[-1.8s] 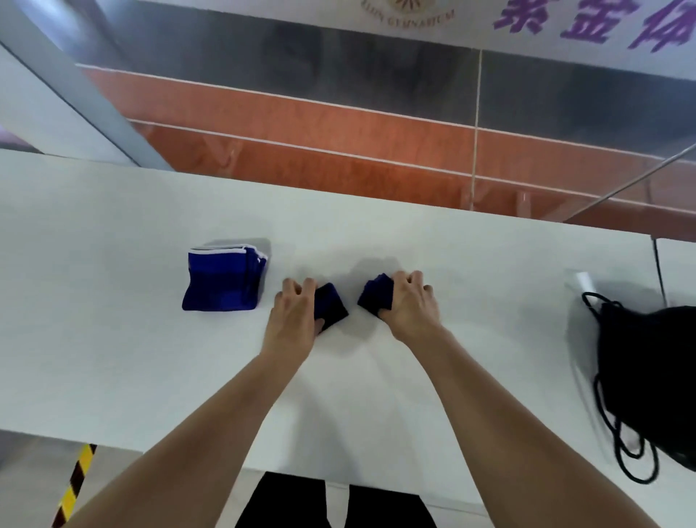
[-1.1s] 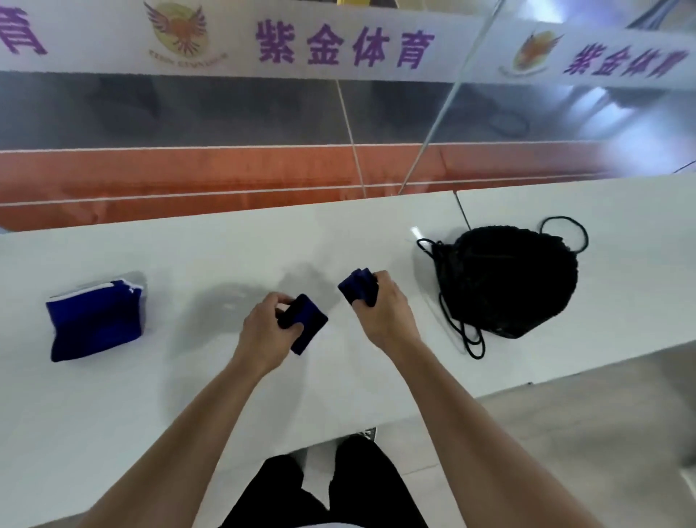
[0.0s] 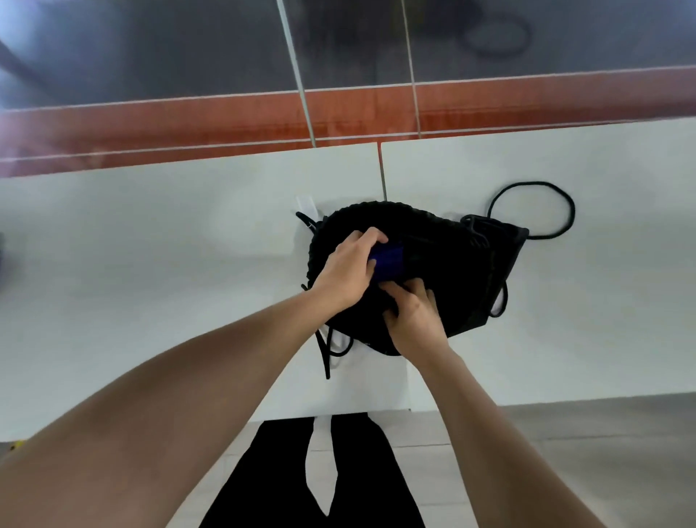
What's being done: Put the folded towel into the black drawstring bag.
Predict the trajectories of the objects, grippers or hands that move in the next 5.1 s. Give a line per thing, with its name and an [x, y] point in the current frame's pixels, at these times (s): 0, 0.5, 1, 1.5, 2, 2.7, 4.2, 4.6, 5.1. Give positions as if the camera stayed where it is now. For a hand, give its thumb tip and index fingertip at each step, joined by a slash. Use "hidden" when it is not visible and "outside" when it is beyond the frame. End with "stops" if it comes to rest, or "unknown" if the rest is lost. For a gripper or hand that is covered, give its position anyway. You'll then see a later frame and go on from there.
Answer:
folded blue towel with white trim: outside outside outside outside outside outside [386, 293] [407, 267] [430, 273]
black drawstring bag: [419, 272] [419, 272] [419, 272] [419, 272] [419, 272] [419, 272] [419, 272] [419, 272] [405, 278]
left hand: [370, 262]/[384, 242] [363, 259]/[372, 236] [210, 291]/[217, 257] outside outside outside [348, 323]/[347, 273] [359, 295]/[368, 259] [364, 283]/[370, 261]
right hand: [393, 309]/[382, 284] [386, 302]/[387, 281] [283, 254]/[279, 226] outside outside outside [410, 287]/[417, 267] [427, 262]/[423, 249] [460, 260]/[467, 268]

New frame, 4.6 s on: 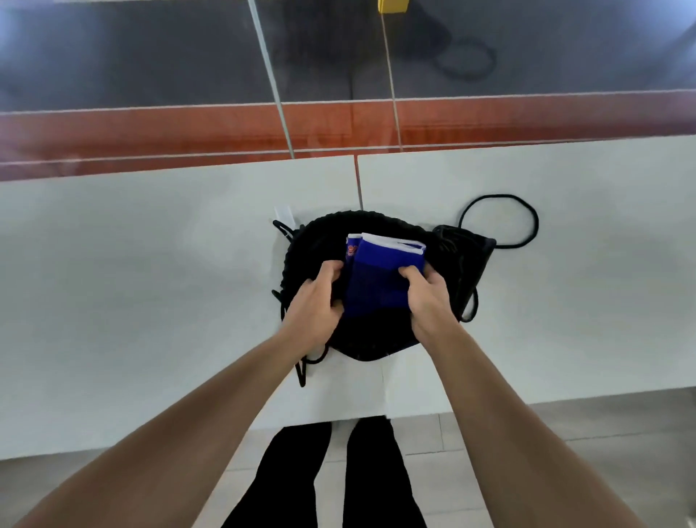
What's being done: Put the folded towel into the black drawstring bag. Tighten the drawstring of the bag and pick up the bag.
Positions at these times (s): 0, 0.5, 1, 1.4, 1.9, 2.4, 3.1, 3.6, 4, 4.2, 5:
folded blue towel with white trim: [382, 274] [405, 280] [422, 278] [422, 278] hidden hidden hidden hidden hidden hidden hidden
black drawstring bag: [383, 283] [384, 285] [384, 284] [392, 301] [397, 315] [391, 305] [421, 307] [422, 308] [428, 305] [425, 305] [375, 318]
left hand: [335, 302]/[344, 267] [340, 291]/[347, 269] [308, 301]/[284, 288] [264, 299]/[276, 300] [219, 257]/[185, 307] [214, 208]/[197, 251] [161, 260]/[160, 281] [369, 258]/[370, 263] [344, 239]/[324, 268] [345, 228]/[330, 236] [272, 340]/[281, 335]
right hand: [401, 270]/[397, 257] [433, 267]/[440, 276] [463, 280]/[478, 253] [532, 271]/[522, 277] [651, 237]/[654, 280] [499, 298]/[483, 254] [580, 269]/[571, 272] [479, 281]/[457, 236] [515, 274]/[503, 286] [526, 271]/[523, 248] [467, 262]/[477, 261]

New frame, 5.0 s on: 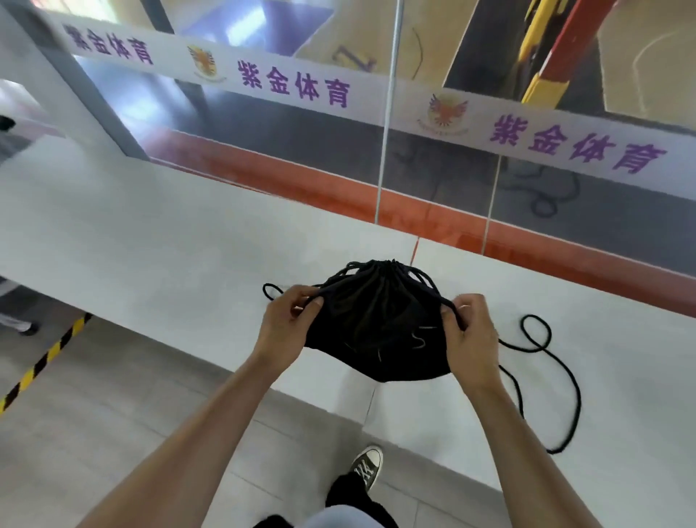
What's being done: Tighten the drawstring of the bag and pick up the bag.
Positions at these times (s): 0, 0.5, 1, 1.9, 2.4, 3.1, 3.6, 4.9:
black drawstring bag: [380, 323] [40, 448] hidden hidden hidden hidden hidden hidden
left hand: [317, 300]/[323, 298] outside unknown
right hand: [448, 307]/[454, 309] [129, 334]/[117, 326] unknown

